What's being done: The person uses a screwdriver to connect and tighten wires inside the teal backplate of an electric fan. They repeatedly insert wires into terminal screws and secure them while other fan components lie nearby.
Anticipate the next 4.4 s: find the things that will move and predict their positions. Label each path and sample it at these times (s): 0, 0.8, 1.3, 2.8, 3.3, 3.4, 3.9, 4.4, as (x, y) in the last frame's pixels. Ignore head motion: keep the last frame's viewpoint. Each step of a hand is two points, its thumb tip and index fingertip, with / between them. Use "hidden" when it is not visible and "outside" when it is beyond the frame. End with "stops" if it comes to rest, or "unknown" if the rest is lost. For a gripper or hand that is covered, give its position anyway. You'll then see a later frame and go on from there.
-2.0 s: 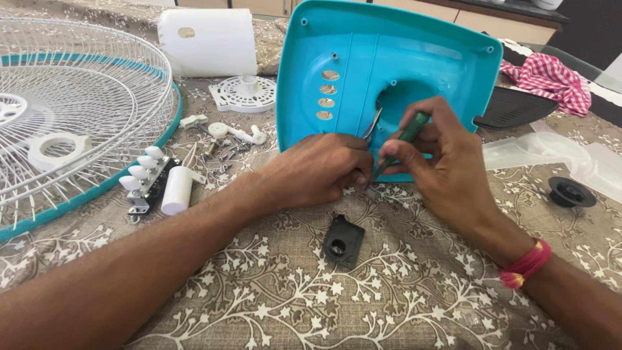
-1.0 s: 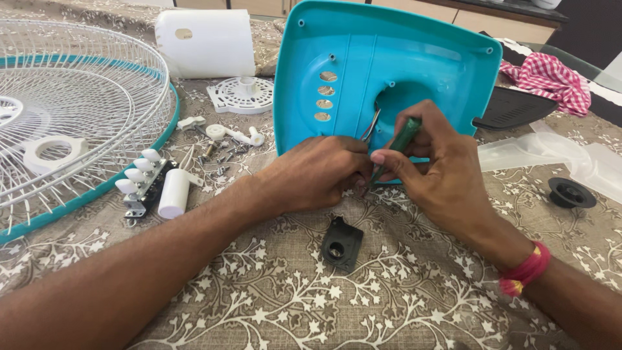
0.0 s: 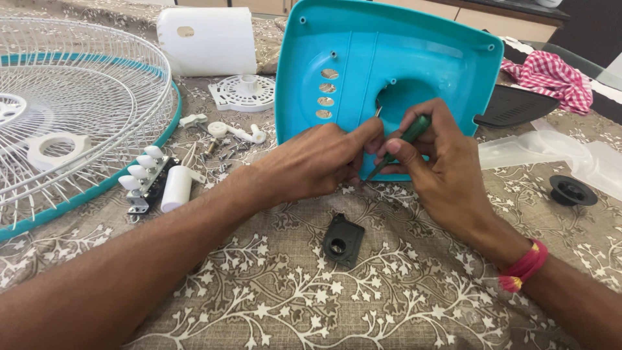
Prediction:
green-handled screwdriver: (398, 147) (398, 146) (398, 145) (391, 145) (385, 140) (384, 143) (425, 125) (396, 205)
bundle of thin colored wires: (376, 117) (376, 113) (376, 113) (374, 114) (376, 114) (363, 112) (371, 111) (366, 112)
left hand: (349, 169)/(368, 145) (352, 171)/(372, 138) (351, 176)/(369, 141) (355, 179)/(375, 134) (355, 175)/(369, 136) (347, 135)/(348, 99) (365, 154)/(363, 120) (368, 131)/(349, 99)
right hand: (391, 139)/(403, 128) (391, 140)/(403, 123) (391, 139)/(400, 123) (379, 144)/(391, 129) (368, 142)/(384, 124) (366, 141)/(385, 127) (406, 110)/(401, 121) (388, 143)/(381, 150)

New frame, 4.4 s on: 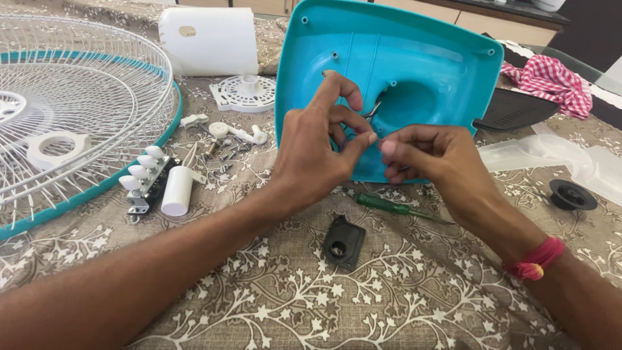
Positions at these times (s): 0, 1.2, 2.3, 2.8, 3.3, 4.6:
left hand: (372, 134)/(353, 102) (391, 137)/(391, 133) (381, 137)/(382, 139) (381, 138)/(385, 140) (377, 132)/(383, 133) (379, 157)/(379, 155)
right hand: (391, 146)/(384, 153) (396, 142)/(396, 138) (393, 146)/(391, 143) (396, 142)/(393, 141) (399, 139)/(397, 138) (391, 146)/(384, 153)

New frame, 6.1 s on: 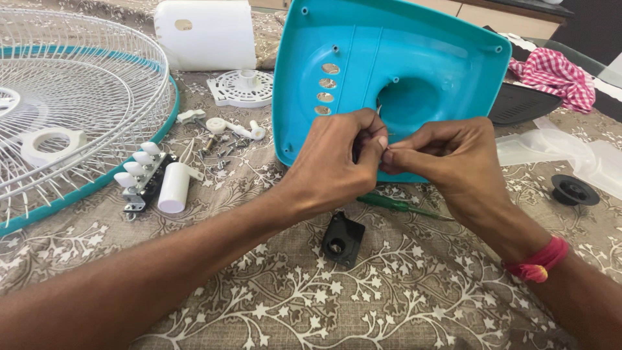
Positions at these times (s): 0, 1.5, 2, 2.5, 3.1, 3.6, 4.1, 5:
left hand: (379, 139)/(378, 145) (379, 146)/(385, 139) (386, 145)/(379, 141) (387, 139)/(383, 138) (386, 135)/(386, 134) (387, 140)/(385, 135) (377, 144)/(375, 148) (378, 138)/(377, 136)
right hand: (394, 152)/(393, 151) (399, 137)/(411, 159) (398, 140)/(398, 128) (398, 142)/(402, 132) (403, 136)/(397, 134) (401, 136)/(393, 141) (396, 148)/(392, 149) (403, 139)/(392, 136)

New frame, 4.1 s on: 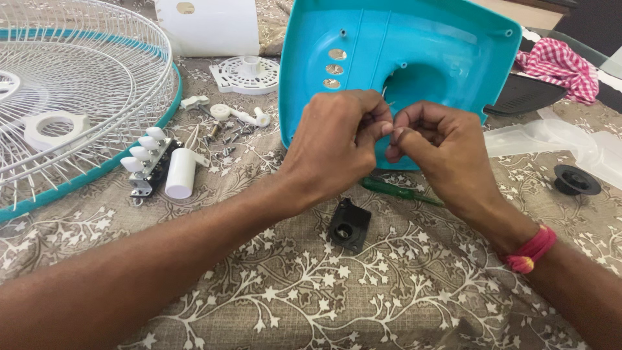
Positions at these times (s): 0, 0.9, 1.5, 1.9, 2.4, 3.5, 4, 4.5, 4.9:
teal plastic fan base: (397, 71) (397, 68) (397, 69) (397, 69) (397, 69) (397, 69) (397, 69) (392, 70) (387, 60)
bundle of thin colored wires: (385, 96) (383, 91) (383, 91) (385, 93) (386, 91) (384, 96) (381, 101) (374, 108) (377, 91)
left hand: (379, 128)/(378, 132) (380, 121)/(380, 120) (386, 121)/(383, 122) (377, 119)/(379, 119) (381, 121)/(380, 120) (386, 123)/(386, 127) (390, 135)/(379, 141) (390, 146)/(385, 143) (381, 126)/(368, 130)
right hand: (398, 133)/(394, 133) (405, 124)/(394, 121) (399, 124)/(392, 127) (400, 128)/(395, 125) (406, 121)/(395, 128) (400, 124)/(403, 120) (397, 125)/(400, 130) (400, 126)/(407, 145) (398, 124)/(385, 134)

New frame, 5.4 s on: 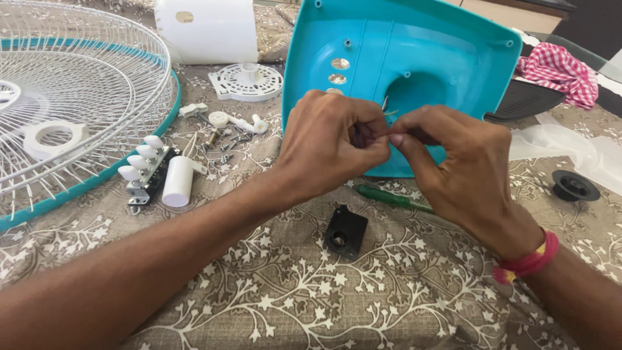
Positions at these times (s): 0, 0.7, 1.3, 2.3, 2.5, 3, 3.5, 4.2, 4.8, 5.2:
bundle of thin colored wires: (386, 109) (379, 117) (385, 105) (371, 138) (370, 138) (365, 138) (368, 134) (385, 114) (376, 128) (376, 124)
left hand: (385, 140)/(376, 142) (394, 152)/(392, 147) (388, 143)/(384, 141) (393, 148)/(386, 147) (390, 146)/(387, 143) (391, 146)/(386, 143) (391, 140)/(389, 137) (387, 163)/(384, 157) (344, 140)/(372, 115) (371, 166)/(383, 160)
right hand: (397, 135)/(398, 128) (406, 141)/(415, 156) (407, 141)/(411, 132) (414, 127)/(410, 161) (423, 120)/(408, 149) (414, 134)/(412, 137) (417, 135)/(408, 145) (415, 144)/(409, 172) (444, 110)/(435, 115) (460, 115)/(438, 126)

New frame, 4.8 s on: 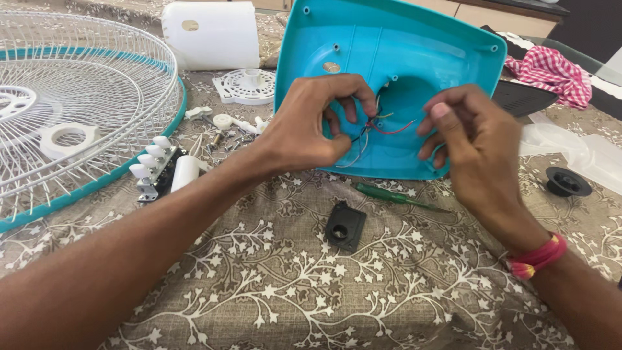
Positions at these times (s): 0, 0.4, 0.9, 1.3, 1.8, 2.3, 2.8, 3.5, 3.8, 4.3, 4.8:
green-handled screwdriver: (399, 198) (399, 198) (399, 198) (399, 198) (399, 198) (398, 168) (395, 136) (400, 121) (391, 124) stops
teal plastic fan base: (388, 84) (388, 84) (388, 84) (388, 84) (388, 84) (385, 77) (366, 63) stops
bundle of thin colored wires: (372, 124) (373, 121) (371, 119) (371, 120) (371, 118) (371, 113) (360, 101) stops
left hand: (341, 137)/(368, 112) (368, 162)/(379, 155) (364, 172)/(368, 169) (363, 169)/(369, 168) (361, 163)/(373, 158) (353, 171)/(353, 168) (352, 159)/(351, 155) (351, 166)/(353, 160) stops
right hand: (437, 106)/(429, 111) (451, 109)/(431, 120) outside outside (392, 193)/(385, 187) (397, 183)/(398, 163) (395, 140)/(388, 140) (397, 115)/(401, 83) (383, 121)/(392, 85) (385, 117)/(397, 88) (374, 123)/(393, 93)

